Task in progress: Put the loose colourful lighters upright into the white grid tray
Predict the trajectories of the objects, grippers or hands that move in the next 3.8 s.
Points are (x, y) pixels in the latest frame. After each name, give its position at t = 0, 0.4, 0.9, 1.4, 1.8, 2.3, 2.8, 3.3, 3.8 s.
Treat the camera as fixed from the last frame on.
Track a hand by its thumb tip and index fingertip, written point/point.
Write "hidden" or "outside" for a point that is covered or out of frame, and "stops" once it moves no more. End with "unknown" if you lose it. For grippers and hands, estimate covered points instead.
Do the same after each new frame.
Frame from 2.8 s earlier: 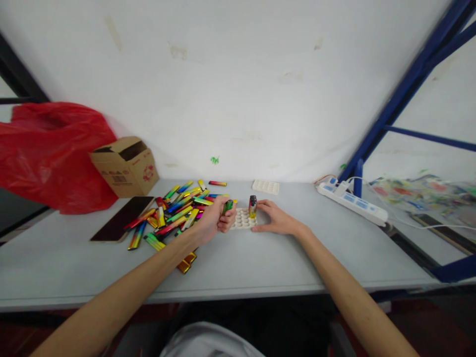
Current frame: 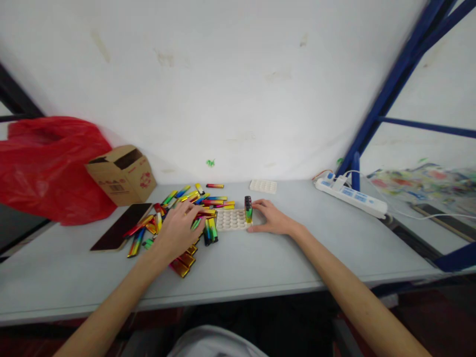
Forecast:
blue and gold lighter: (207, 232) (207, 232) (208, 231) (210, 215) (212, 200) (216, 204) (220, 208) (231, 212) (247, 215)
left hand: (205, 216)/(205, 215) (201, 225)/(192, 229) (211, 244)/(212, 224) (194, 208)/(197, 209) (209, 180)/(217, 192) (228, 201)/(220, 214) (232, 206)/(225, 215) (241, 214)/(237, 214) (251, 217)/(253, 213)

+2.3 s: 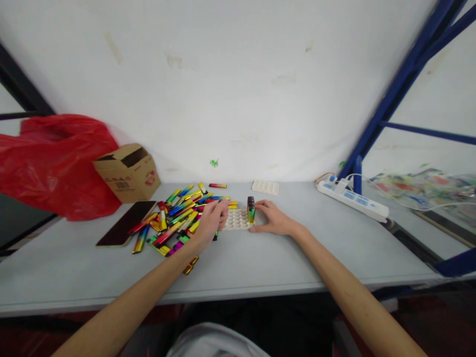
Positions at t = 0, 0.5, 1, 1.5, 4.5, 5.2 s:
blue and gold lighter: (220, 203) (224, 207) (233, 212) (249, 215) (253, 220) (253, 220)
left hand: (231, 201)/(223, 213) (235, 206)/(227, 215) (244, 214)/(240, 214) (254, 218)/(255, 214) (207, 198)/(207, 200) (204, 197)/(206, 199)

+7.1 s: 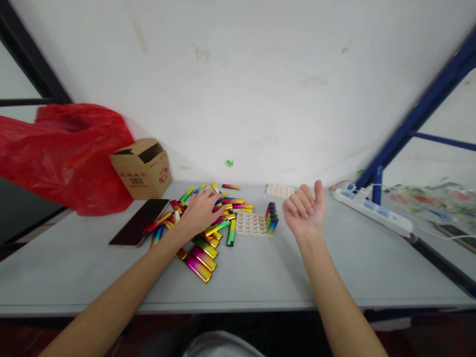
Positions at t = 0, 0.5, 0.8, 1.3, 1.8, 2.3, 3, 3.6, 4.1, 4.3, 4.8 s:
left hand: (225, 205)/(224, 202) (256, 229)/(262, 219) (258, 237)/(268, 220) (257, 235)/(263, 223) (256, 238)/(267, 223) (259, 234)/(268, 227) (258, 234)/(270, 227) (260, 238)/(270, 225) (257, 236)/(271, 218) (242, 213)/(250, 202) (220, 202)/(219, 199)
right hand: (319, 179)/(313, 206) (312, 207)/(305, 220) (309, 207)/(303, 221) (306, 207)/(301, 220) (315, 203)/(303, 219) (312, 203)/(305, 218) (322, 204)/(309, 218) (326, 202)/(310, 216) (335, 196)/(320, 217) (360, 184)/(340, 210) (280, 236)/(271, 208)

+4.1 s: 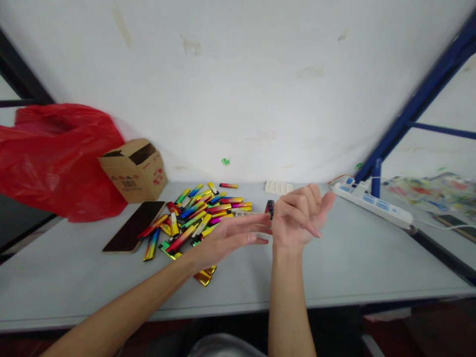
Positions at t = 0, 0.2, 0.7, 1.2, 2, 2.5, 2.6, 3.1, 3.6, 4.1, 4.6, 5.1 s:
blue and gold lighter: hidden hidden (217, 199) (218, 196) (218, 197) (217, 196) (218, 196) (217, 197) (229, 192) (241, 211) (233, 218) (236, 203)
left hand: (256, 237)/(270, 217) (240, 213)/(248, 201) (217, 202)/(217, 199) (214, 200)/(211, 201) (211, 198)/(212, 200) (214, 200)/(213, 201) (213, 200)/(212, 202) (211, 196)/(213, 198) (224, 188)/(224, 190) (241, 198)/(239, 206) (245, 202)/(242, 211) (248, 196)/(241, 208)
right hand: (336, 192)/(320, 214) (361, 179)/(341, 207) (280, 234)/(270, 206) (264, 241)/(268, 216) (264, 239)/(265, 212) (265, 241)/(265, 213) (265, 241)/(266, 213) (265, 240)/(265, 214) (266, 240)/(264, 213) stops

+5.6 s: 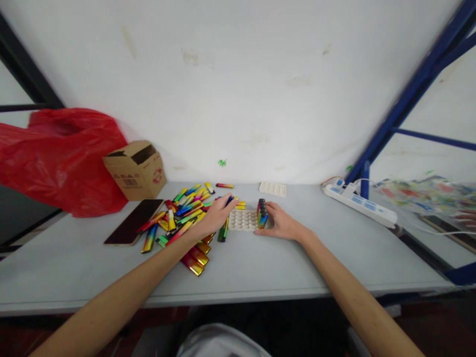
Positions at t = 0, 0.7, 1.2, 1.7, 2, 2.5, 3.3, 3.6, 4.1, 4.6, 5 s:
blue and gold lighter: (229, 202) (241, 204) (252, 208) (255, 207) (254, 207) (254, 207) (254, 207) (254, 207) (254, 207) (254, 207) hidden
red and gold lighter: hidden hidden hidden hidden (217, 193) (218, 189) (238, 208) (238, 209) (237, 210) (251, 206) (254, 207)
left hand: (238, 200)/(233, 208) (248, 203)/(246, 204) (251, 203)/(255, 201) (251, 207)/(255, 190) (226, 197)/(227, 195) (227, 192)/(224, 188) (246, 196)/(249, 201) (246, 198)/(248, 208) (245, 200)/(249, 207) (251, 203)/(253, 204) (254, 206)/(257, 202)

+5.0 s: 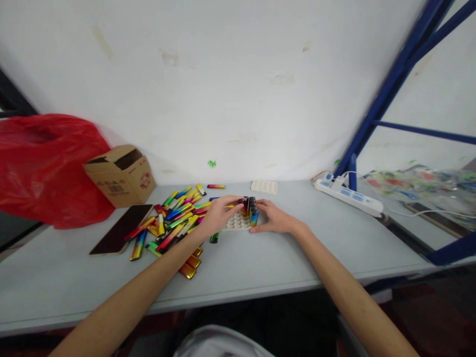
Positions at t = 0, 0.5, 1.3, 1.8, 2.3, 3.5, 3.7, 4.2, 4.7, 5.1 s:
dark blue and gold lighter: hidden hidden (220, 199) (220, 199) (220, 190) (220, 202) (223, 203) (225, 204) (236, 203) (247, 208)
left hand: (245, 205)/(248, 201) (248, 209)/(249, 203) (221, 203)/(221, 197) (216, 197)/(218, 191) (219, 194)/(219, 191) (225, 190)/(232, 197) (226, 192)/(234, 200) (229, 194)/(235, 201) (240, 202)/(239, 198) (243, 209)/(243, 203)

